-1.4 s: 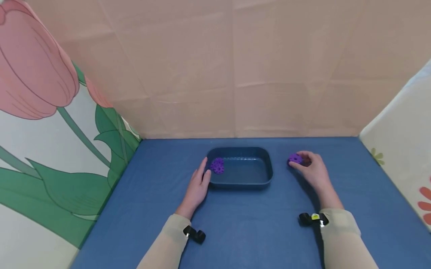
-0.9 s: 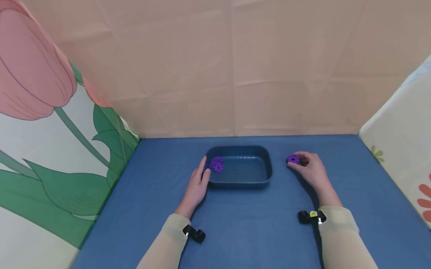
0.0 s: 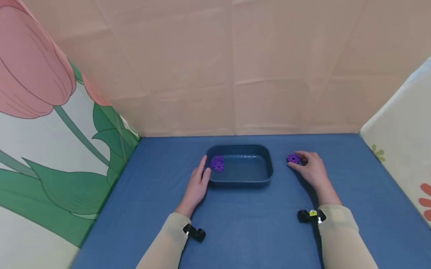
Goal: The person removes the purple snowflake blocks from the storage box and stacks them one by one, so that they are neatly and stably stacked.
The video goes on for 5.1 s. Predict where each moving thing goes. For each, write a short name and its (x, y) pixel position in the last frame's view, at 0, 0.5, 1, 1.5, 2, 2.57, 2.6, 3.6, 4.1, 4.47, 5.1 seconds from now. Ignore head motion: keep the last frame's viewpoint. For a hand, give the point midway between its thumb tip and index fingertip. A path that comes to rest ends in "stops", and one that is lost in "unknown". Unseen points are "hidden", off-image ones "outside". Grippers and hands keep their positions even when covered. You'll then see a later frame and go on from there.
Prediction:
right hand: (301, 158) (301, 159) (302, 158) (293, 145) (252, 150) (229, 160) (228, 160) (226, 167) stops

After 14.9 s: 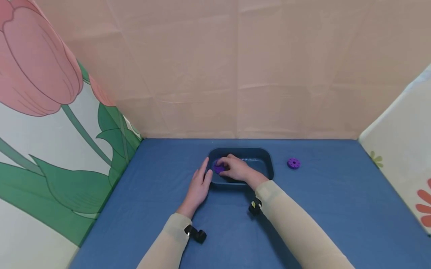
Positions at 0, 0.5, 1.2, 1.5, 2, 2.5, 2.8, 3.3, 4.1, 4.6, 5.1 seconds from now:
purple snowflake block: (220, 168) (220, 167) (220, 168) (221, 168) (222, 166) (228, 162) (237, 161) (254, 158) (277, 152) (293, 151) (296, 158)
right hand: (226, 170) (227, 169) (227, 169) (227, 169) (229, 168) (236, 163) (244, 162) (260, 160) (284, 152) (300, 151) (304, 157)

